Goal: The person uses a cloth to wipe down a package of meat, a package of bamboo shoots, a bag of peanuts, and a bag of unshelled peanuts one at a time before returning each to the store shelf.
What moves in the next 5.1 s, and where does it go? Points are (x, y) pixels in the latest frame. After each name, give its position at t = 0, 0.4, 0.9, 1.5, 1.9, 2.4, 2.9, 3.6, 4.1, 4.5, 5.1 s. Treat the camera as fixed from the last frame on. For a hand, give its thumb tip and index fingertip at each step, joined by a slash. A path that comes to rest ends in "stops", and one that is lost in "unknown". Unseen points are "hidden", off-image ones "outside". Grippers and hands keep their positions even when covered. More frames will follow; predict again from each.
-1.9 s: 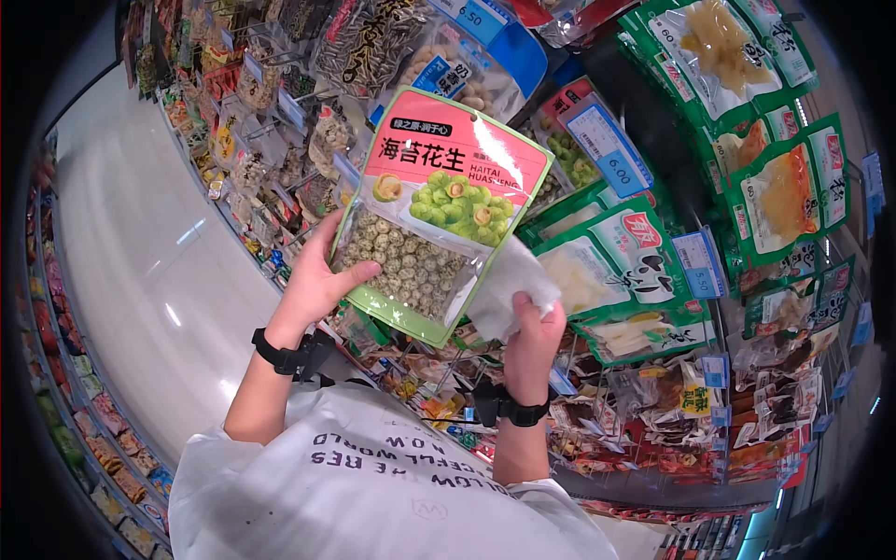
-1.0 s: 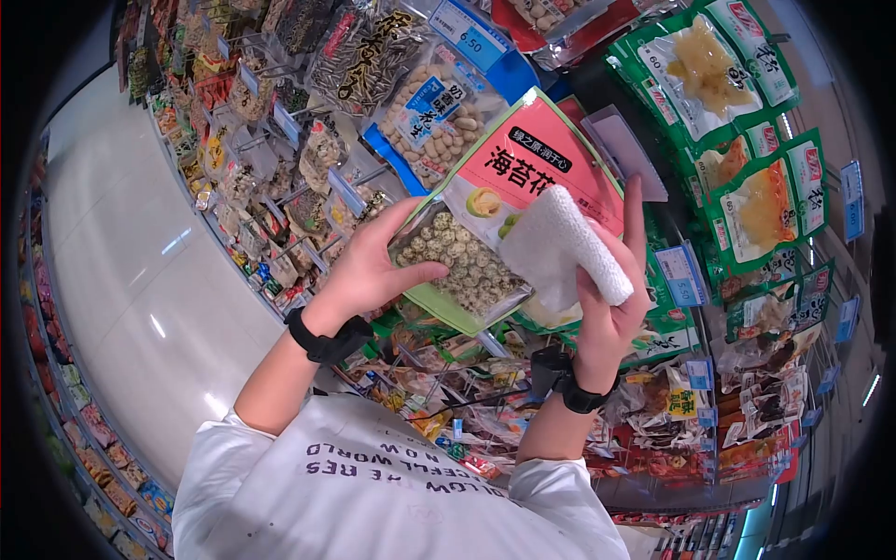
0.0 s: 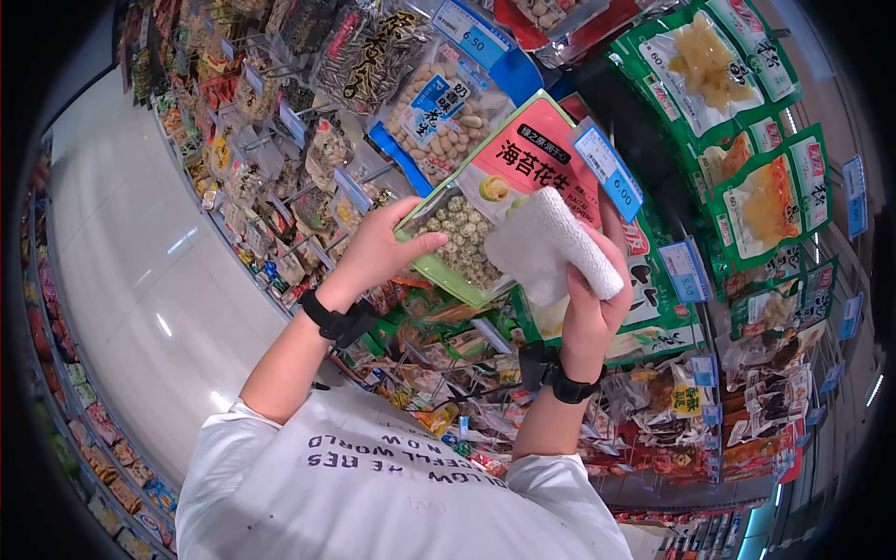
pink and green bag of seaweed peanuts: (510, 196) (554, 189) (554, 189) (554, 189) (554, 189) (554, 189) (554, 189) hidden hidden hidden hidden
white cloth: (550, 248) (437, 234) (425, 194) (456, 191) (441, 188) (433, 211) (425, 225) (335, 264) (229, 125) (255, 121) (177, 115)
blue and clear bag of unshelled peanuts: (445, 106) (445, 106) (445, 106) (445, 106) (445, 106) (435, 116) (415, 97) (336, 110) (270, 185) (199, 143) (188, 124)
left hand: (443, 237)/(436, 210) (391, 141)/(392, 120) (401, 139)/(404, 105) (416, 144)/(394, 100) (393, 134)/(389, 107) (368, 122)/(383, 116) (353, 107)/(400, 113) (281, 136)/(332, 137) (219, 195)/(241, 191) (177, 171)/(194, 169) (158, 151)/(179, 141)
right hand: (566, 266)/(575, 222) (457, 235)/(445, 198) (442, 191)/(435, 166) (477, 191)/(474, 163) (452, 192)/(463, 169) (453, 214)/(466, 189) (443, 221)/(471, 213) (357, 261)/(389, 245) (212, 156)/(224, 115) (231, 153)/(239, 117) (158, 158)/(149, 119)

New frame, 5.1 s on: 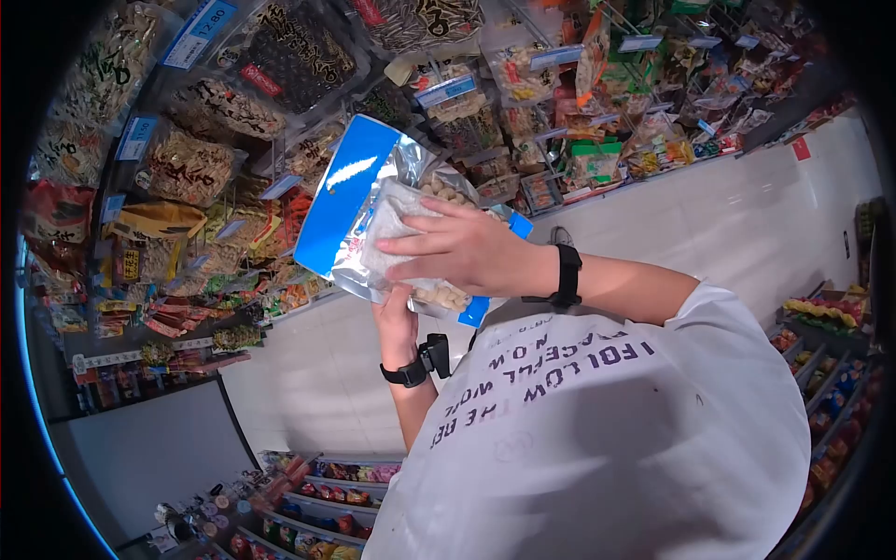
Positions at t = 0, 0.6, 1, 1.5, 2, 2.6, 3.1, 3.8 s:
white cloth: (399, 231) (425, 206) (411, 170) (406, 242) (395, 189) (429, 198) (433, 238) (428, 259)
blue and clear bag of unshelled peanuts: (399, 224) (393, 226) (398, 230) (351, 239) (381, 234) (345, 252) (337, 249) (334, 248)
left hand: (407, 278)/(393, 251) (405, 271)/(389, 246) (401, 273)/(393, 249) (318, 287)/(340, 250) (341, 278)/(363, 243) (307, 302)/(323, 268) (308, 304)/(319, 265) (314, 297)/(324, 260)
right hand: (443, 268)/(394, 276) (454, 230)/(411, 209) (438, 202)/(398, 184) (442, 263)/(408, 263) (420, 225)/(385, 212) (456, 212)/(430, 206) (454, 233)/(420, 227) (457, 283)/(434, 289)

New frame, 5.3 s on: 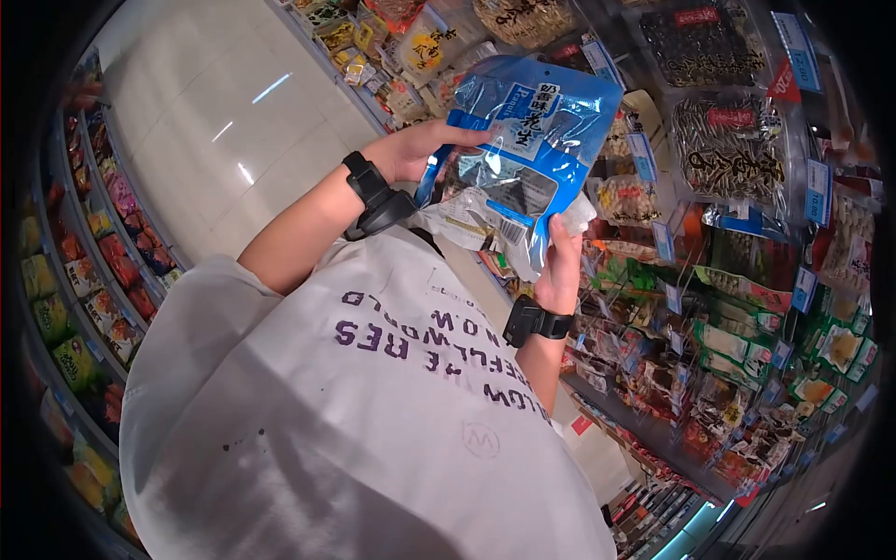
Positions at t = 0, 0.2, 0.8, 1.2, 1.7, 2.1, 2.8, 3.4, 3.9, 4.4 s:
white cloth: (571, 220) (580, 218) (602, 166) (545, 146) (472, 158) (483, 159) (586, 120) (557, 134) (587, 177) (553, 161)
blue and clear bag of unshelled peanuts: (521, 151) (517, 149) (536, 173) (535, 160) (491, 86) (482, 81) (545, 133) (528, 183) (538, 153) (552, 127)
left hand: (487, 133)/(499, 135) (491, 141)/(495, 136) (517, 206)/(519, 180) (503, 139)/(513, 146) (435, 50)/(469, 62) (423, 43)/(443, 55) (518, 126)/(521, 141) (526, 157)/(524, 176) (507, 117)/(519, 133) (505, 102)/(529, 121)
right hand: (557, 215)/(560, 191) (596, 218)/(589, 200) (590, 205)/(605, 153) (533, 190)/(543, 127) (477, 196)/(447, 162) (502, 201)/(477, 155) (574, 152)/(599, 105) (557, 182)/(567, 130) (570, 219)/(590, 171) (539, 206)/(548, 153)

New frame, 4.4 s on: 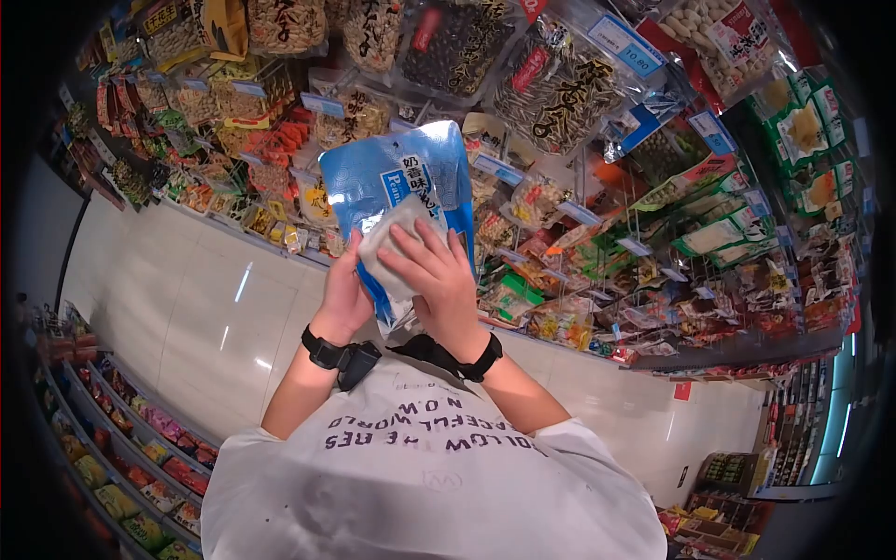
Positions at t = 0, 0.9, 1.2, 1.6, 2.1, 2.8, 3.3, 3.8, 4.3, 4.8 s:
white cloth: (400, 249) hidden hidden (669, 199) (699, 189) (709, 186) (708, 184) (720, 197) (729, 208) (728, 220)
blue and clear bag of unshelled peanuts: (400, 217) (536, 214) (551, 212) (578, 167) (619, 149) (627, 150) (649, 150) (669, 157) (677, 158) (691, 165)
blue 6.50 price tag holder: (711, 133) (711, 133) (711, 133) (711, 133) (703, 135) (719, 125) (721, 129) (730, 135) (739, 142) (727, 145)
left hand: (352, 230)/(386, 224) (468, 265)/(478, 194) (497, 266)/(479, 167) (516, 226)/(501, 136) (550, 208)/(535, 126) (560, 172)/(526, 117) (582, 149)/(541, 105) (615, 155)/(574, 119) (648, 183)/(583, 93) (669, 184)/(604, 92)
right hand: (421, 284)/(387, 251) (557, 276)/(549, 237) (557, 272)/(564, 241) (675, 207)/(674, 186) (698, 201)/(700, 177) (700, 225)/(726, 179) (714, 220)/(721, 179) (721, 212)/(727, 193) (735, 220)/(729, 207) (728, 230)/(727, 209)

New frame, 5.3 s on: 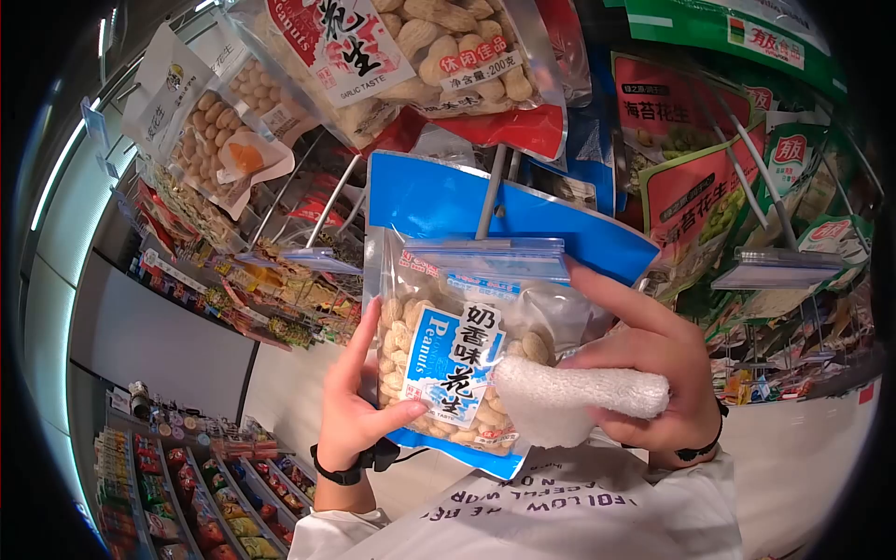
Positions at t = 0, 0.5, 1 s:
white cloth: (574, 396) (575, 416) (464, 393)
blue and clear bag of unshelled peanuts: (483, 315) (491, 290) (519, 260)
blue 6.50 price tag holder: (486, 260) (496, 280) (544, 226)
left hand: (429, 405)/(372, 299) (463, 379)/(409, 296) (479, 341)/(483, 325)
right hand: (595, 421)/(575, 364) (587, 444)/(560, 382) (485, 394)/(456, 370)

